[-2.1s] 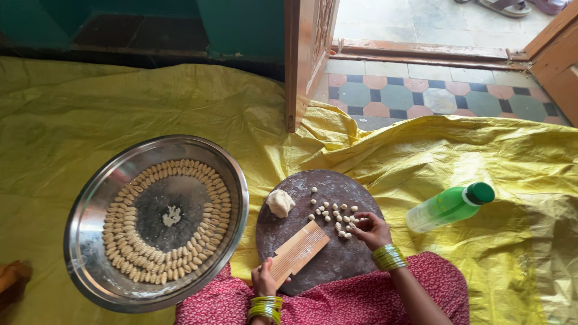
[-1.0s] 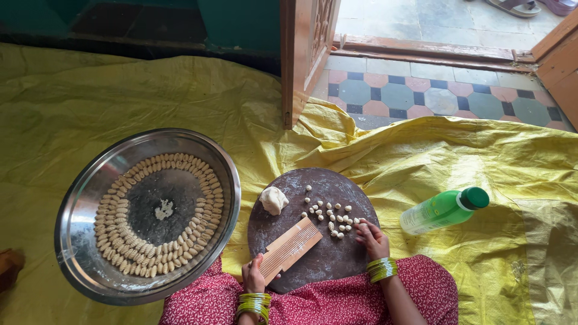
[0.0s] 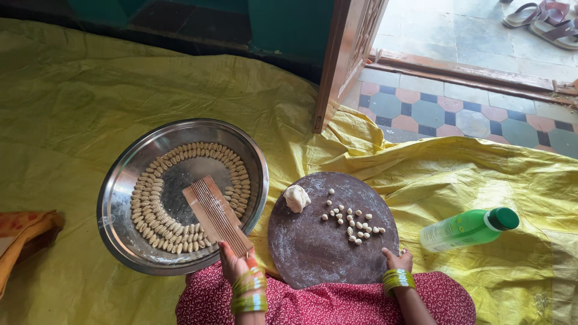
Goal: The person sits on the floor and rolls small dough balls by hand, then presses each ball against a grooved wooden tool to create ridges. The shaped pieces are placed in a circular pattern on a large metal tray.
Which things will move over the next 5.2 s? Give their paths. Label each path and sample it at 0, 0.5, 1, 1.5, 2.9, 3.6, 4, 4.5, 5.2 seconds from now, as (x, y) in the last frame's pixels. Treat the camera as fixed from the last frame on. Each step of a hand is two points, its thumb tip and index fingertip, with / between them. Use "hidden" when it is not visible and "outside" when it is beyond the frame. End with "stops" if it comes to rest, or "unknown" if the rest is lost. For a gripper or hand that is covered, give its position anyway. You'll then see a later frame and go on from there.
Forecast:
grooved wooden tool: (217, 215) (197, 213) (208, 231) (191, 216) (190, 243) (196, 226) (256, 213) (272, 185) (320, 133)
large metal tray: (182, 196) (171, 191) (185, 207) (175, 189) (166, 202) (173, 181) stops
round dark rolling board: (333, 232) (316, 234) (302, 215) (300, 214) (311, 202) stops
left hand: (244, 242)/(218, 236) (196, 226)/(198, 227) (217, 246)/(215, 245) (195, 232)/(198, 232) (178, 260)/(190, 272) (168, 244)/(158, 248) (227, 218)/(226, 224) (245, 193)/(249, 198) (290, 137)/(295, 142)
right hand: (382, 247)/(407, 247) (360, 253)/(383, 252) (341, 238)/(360, 235) (339, 239)/(365, 238) (451, 231)/(462, 222) (402, 193)/(392, 176) (393, 201)/(384, 189) (350, 217)/(346, 209) (336, 235)/(335, 226)

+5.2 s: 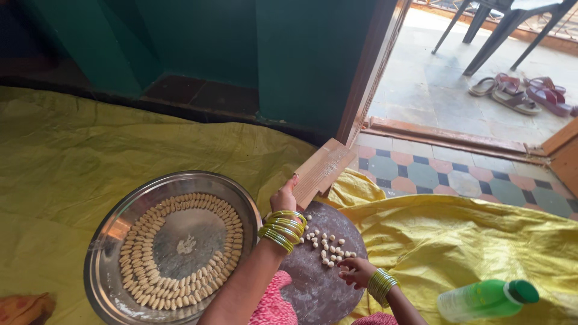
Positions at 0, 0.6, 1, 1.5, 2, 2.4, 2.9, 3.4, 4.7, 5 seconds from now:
grooved wooden tool: (321, 172) (309, 200) (294, 241) (284, 243) (286, 239) (285, 235) stops
left hand: (293, 176)/(297, 181) (285, 214)/(295, 216) (283, 235)/(280, 236) (282, 234)/(280, 247) (282, 231)/(279, 248) (277, 233)/(268, 238) (276, 231)/(267, 236) (276, 232)/(265, 239) stops
right hand: (341, 274)/(339, 265) (334, 248)/(333, 238) (344, 227)/(341, 231) (336, 231)/(337, 224) (330, 236)/(328, 229) (331, 234)/(329, 230) (331, 228)/(329, 223) (335, 231)/(333, 228) (337, 233)/(336, 229) (333, 231)/(333, 226)

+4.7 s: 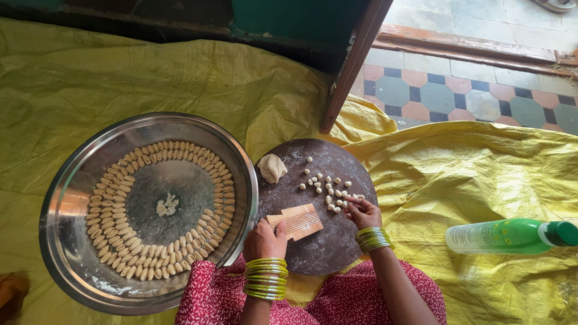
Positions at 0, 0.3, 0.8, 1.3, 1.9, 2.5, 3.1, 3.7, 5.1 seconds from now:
small dough ball: (345, 204) (342, 200) (341, 203) (342, 202) (341, 203) (335, 211) (330, 216) (332, 216) (303, 232)
left hand: (283, 222)/(270, 230) (282, 223)/(269, 230) (279, 223)/(263, 225) (278, 224)/(260, 222) (278, 224)/(260, 223) (285, 220)/(279, 231) (295, 225)/(289, 234) (293, 226)/(285, 237) (293, 223)/(283, 234)
right hand: (349, 205)/(347, 199) (345, 204)/(344, 197) (345, 205)/(344, 199) (347, 203)/(344, 196) (345, 206)/(346, 195) (335, 213)/(333, 206) (336, 217)/(330, 212) (335, 221)/(331, 212) (307, 228)/(306, 225)

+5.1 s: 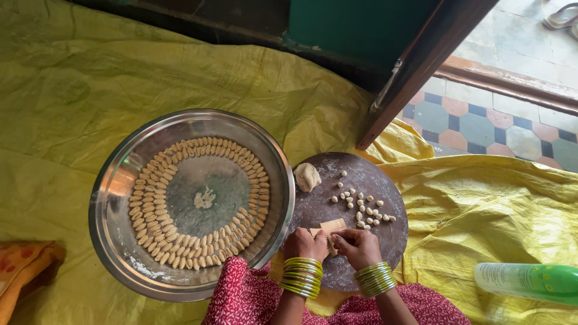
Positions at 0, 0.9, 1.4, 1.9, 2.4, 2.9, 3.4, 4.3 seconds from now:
right hand: (335, 237)/(333, 235) (329, 240)/(336, 245) (331, 238)/(338, 246) (335, 235)/(342, 242) (339, 236)/(344, 241) (340, 238)/(344, 241) (342, 228)/(340, 237) (336, 234)/(339, 232)

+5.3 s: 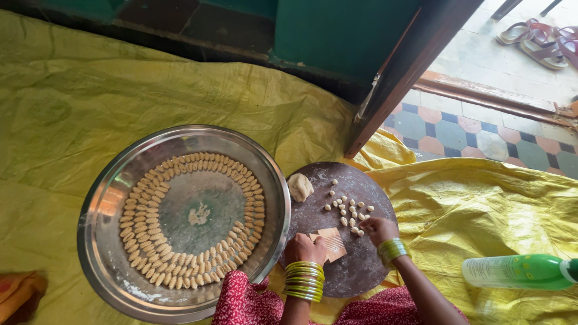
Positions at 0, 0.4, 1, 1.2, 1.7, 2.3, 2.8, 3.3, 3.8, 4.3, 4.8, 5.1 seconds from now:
small dough ball: (360, 233) (359, 234) (357, 224) (356, 222) (362, 223) (361, 220) (363, 223) (360, 218) stops

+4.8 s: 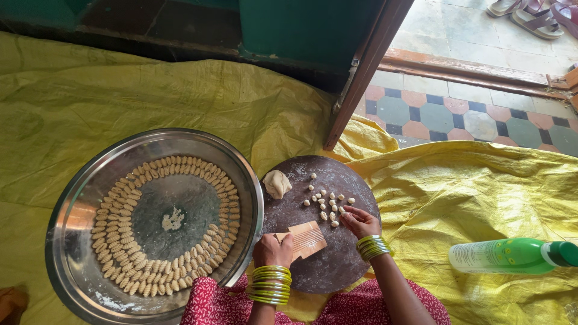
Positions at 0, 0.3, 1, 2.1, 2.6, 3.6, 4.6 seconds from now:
small dough ball: (342, 210) (343, 210) (349, 208) (350, 207) (349, 209) (344, 210) (338, 222)
right hand: (347, 215)/(346, 208) (349, 214)/(348, 209) (350, 211)/(351, 203) (354, 209)/(352, 202) (352, 208)/(347, 208) (350, 212)/(348, 209) (340, 225)/(339, 218)

